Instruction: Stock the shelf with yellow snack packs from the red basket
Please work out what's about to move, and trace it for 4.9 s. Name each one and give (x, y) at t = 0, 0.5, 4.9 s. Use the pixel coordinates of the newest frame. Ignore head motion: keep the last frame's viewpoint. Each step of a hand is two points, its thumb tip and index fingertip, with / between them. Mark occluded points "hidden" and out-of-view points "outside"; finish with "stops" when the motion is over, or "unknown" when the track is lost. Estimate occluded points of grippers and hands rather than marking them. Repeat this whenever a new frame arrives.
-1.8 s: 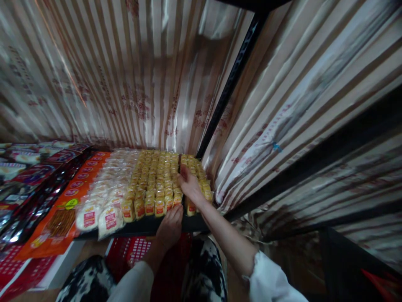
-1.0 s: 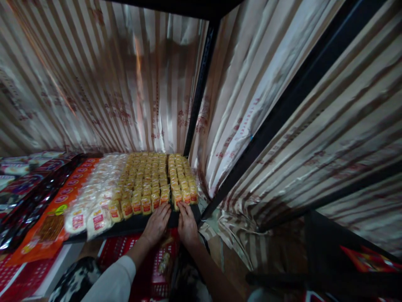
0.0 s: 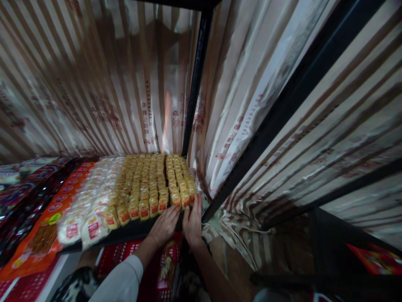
right hand: (189, 208)/(194, 195) (189, 199)/(193, 189) unknown

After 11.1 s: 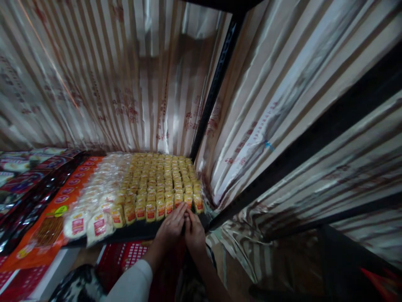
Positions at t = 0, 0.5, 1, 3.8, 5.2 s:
right hand: (189, 218)/(185, 208) (186, 218)/(182, 206) (179, 175)/(177, 171) unknown

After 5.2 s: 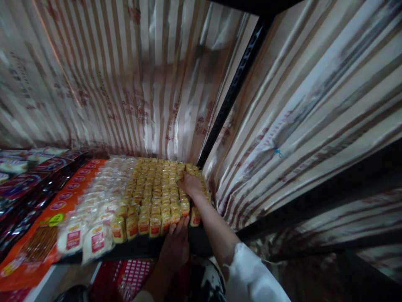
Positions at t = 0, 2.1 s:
left hand: (186, 239)/(189, 222) (195, 237)/(204, 226)

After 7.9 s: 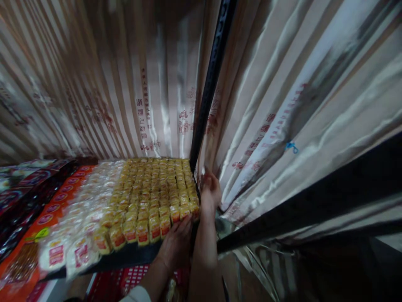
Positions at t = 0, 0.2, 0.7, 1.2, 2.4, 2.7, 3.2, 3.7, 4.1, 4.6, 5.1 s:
rows of yellow snack packs: (183, 190) (183, 189) (182, 191) (184, 191) (181, 195) (180, 197) stops
left hand: (190, 240)/(196, 221) (189, 242)/(195, 222) (188, 240)/(195, 226) (188, 241)/(191, 226) (185, 244)/(185, 224) (169, 263)/(173, 240) (165, 255)/(166, 233) (149, 267)/(155, 238) (158, 254)/(158, 233) (142, 268)/(144, 239) (141, 258)/(143, 232)
right hand: (212, 184)/(210, 178) (208, 208)/(206, 199) (196, 225)/(194, 210) (197, 228)/(195, 212) (192, 227)/(189, 218) (189, 231)/(185, 221) (166, 247)/(157, 232) (169, 248)/(159, 230) stops

